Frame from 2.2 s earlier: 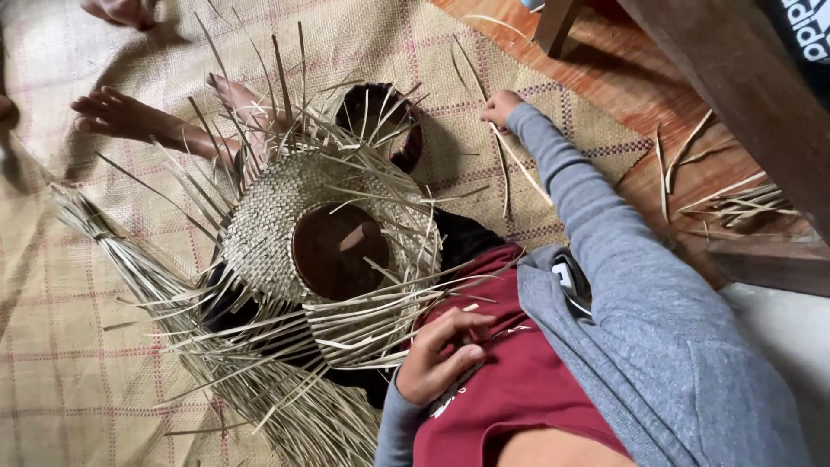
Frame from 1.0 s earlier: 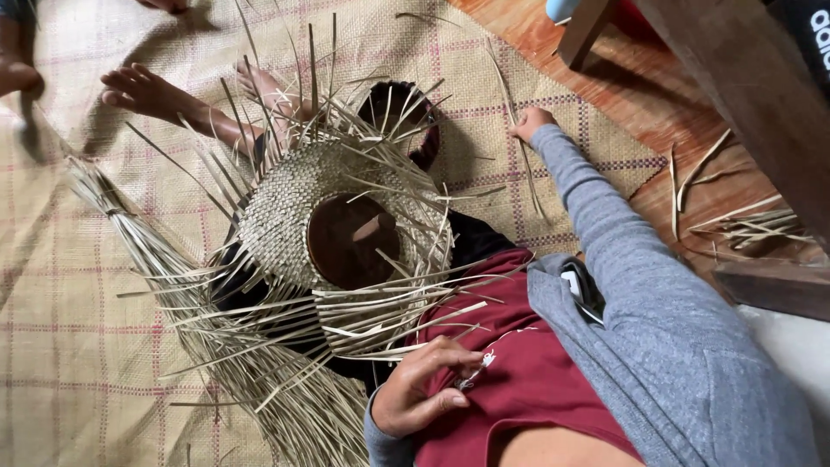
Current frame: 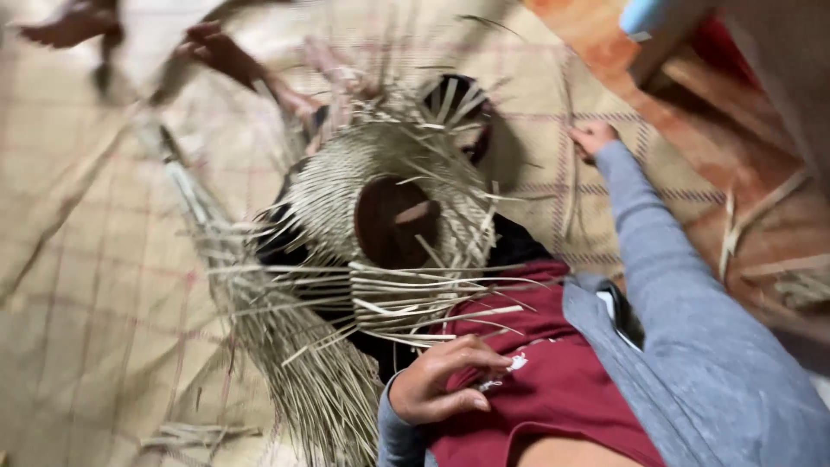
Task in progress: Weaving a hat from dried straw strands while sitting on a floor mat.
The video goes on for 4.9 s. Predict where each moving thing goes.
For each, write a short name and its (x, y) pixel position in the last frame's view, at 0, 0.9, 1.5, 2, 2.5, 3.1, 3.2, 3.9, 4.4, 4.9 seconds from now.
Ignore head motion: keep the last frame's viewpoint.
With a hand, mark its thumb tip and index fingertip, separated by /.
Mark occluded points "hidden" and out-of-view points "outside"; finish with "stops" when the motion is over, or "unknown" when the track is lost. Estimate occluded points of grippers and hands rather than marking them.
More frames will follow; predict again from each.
tied bundle of dried straw: (266, 318) (266, 318) (294, 426) outside (261, 453) stops
left hand: (488, 406)/(506, 365) outside (352, 363)/(350, 361) (273, 392)/(274, 387) (322, 351)/(290, 374) (319, 355)/(299, 366) (308, 368)/(294, 371) (322, 358)/(295, 377) (316, 350)/(291, 374) (291, 387)/(283, 386)
right hand: (565, 131)/(576, 143) (365, 225)/(360, 218) (363, 232)/(351, 229) (357, 236)/(348, 231) (358, 231)/(346, 229) (351, 235)/(342, 231) stops

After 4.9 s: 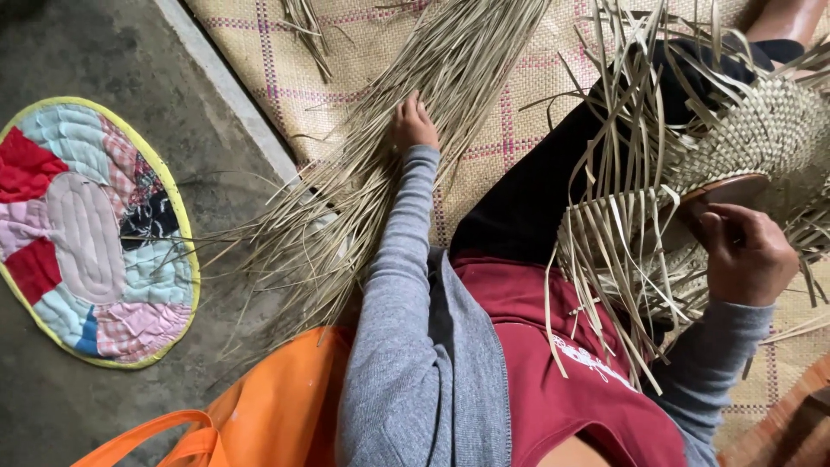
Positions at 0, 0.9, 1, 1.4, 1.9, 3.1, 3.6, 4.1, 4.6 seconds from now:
left hand: (420, 102)/(418, 90) (423, 94)/(431, 78) (423, 90)/(429, 78) (449, 92)/(446, 92) (497, 141)/(497, 143) (422, 132)/(417, 132) (421, 119)/(420, 116) (422, 121)/(426, 112) (365, 124)/(360, 130)
right hand: (708, 211)/(722, 207) (707, 210)/(720, 209) (708, 210)/(721, 208) (704, 211)/(718, 208) (705, 215)/(718, 208) (700, 221)/(716, 217) (703, 219)/(718, 213) (698, 219)/(708, 217) (695, 228)/(707, 224)

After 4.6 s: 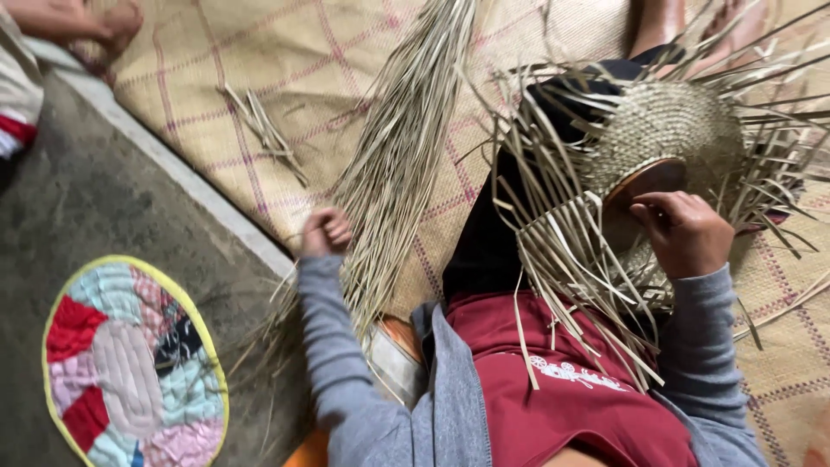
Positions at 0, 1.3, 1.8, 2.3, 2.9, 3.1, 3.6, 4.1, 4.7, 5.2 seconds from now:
long thin straw strip: hidden (566, 205) (573, 203) (690, 268) (641, 292) (623, 299) (610, 301) (595, 308) (589, 307) (584, 308)
left hand: (330, 207)/(327, 214) (411, 149)/(409, 146) (375, 136)/(373, 133) (523, 223)/(522, 194) (630, 280)/(644, 278) (619, 286)/(630, 289) (594, 293)/(595, 286) (586, 307)/(583, 298) (578, 309)/(574, 302) (578, 306)/(572, 303)

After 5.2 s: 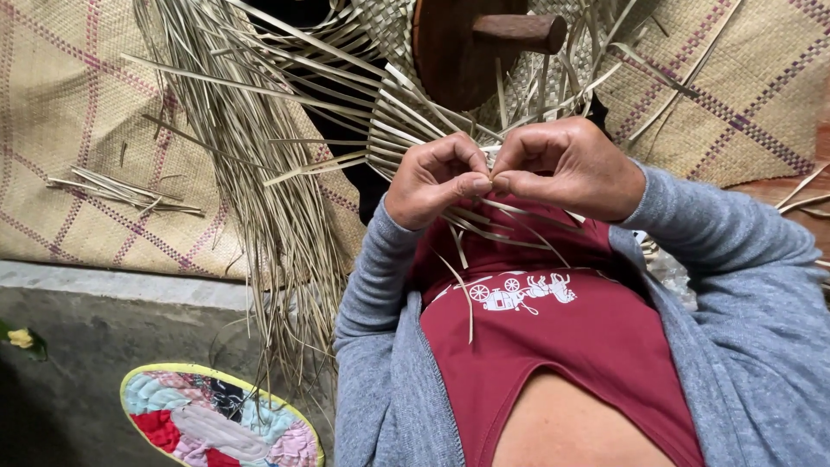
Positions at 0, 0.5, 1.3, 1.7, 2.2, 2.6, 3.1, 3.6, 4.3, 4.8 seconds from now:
long thin straw strip: (492, 182) (493, 181) (485, 170) (481, 172) (484, 158) (548, 107) (511, 141) (520, 130) (352, 90) (325, 61)
left hand: (486, 183)/(482, 181) (490, 179)/(485, 169) (481, 168)/(479, 159) (476, 162)/(478, 153) (472, 160)/(475, 153) (459, 158)/(465, 151) (437, 147)/(443, 137) (514, 132)/(516, 126) (150, 211)/(167, 216) (33, 242)/(52, 240)
right hand: (503, 182)/(498, 183) (504, 181)/(501, 178) (487, 157)/(489, 157) (484, 155)/(486, 153) (485, 155)/(493, 153) (622, 54)/(632, 68) outside (547, 127)/(529, 147) outside outside

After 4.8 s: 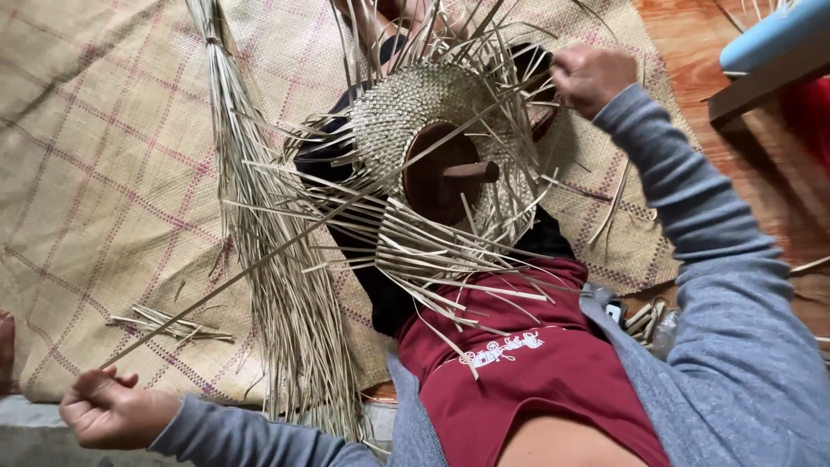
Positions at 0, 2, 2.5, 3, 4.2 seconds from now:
long thin straw strip: (331, 215) (319, 192) (315, 179) (466, 142) (358, 191)
right hand: (559, 55)/(568, 70) (553, 13)/(547, 27) outside outside outside

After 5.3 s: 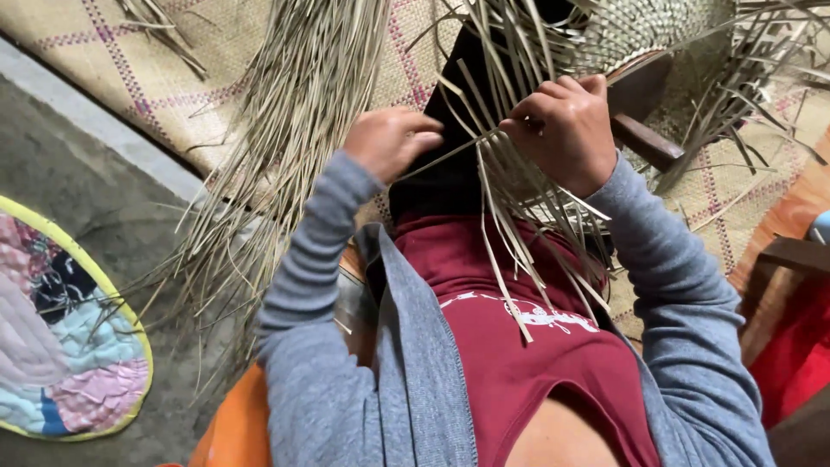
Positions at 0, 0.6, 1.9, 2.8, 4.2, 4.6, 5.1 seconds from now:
long thin straw strip: (473, 143) (523, 118) (493, 125) (564, 90) (518, 174) (560, 237) (499, 273)
left hand: (433, 133)/(430, 127) (480, 136)/(477, 134) (462, 119)/(506, 103) (476, 144)/(476, 146) (475, 140)/(481, 136) (483, 148)/(484, 133) (483, 139)/(488, 134)
right hand: (508, 124)/(521, 119) (532, 106)/(547, 113) (494, 140)/(513, 131) outside/(728, 6) (488, 142)/(485, 137) (486, 125)/(489, 119) (499, 133)/(496, 131)

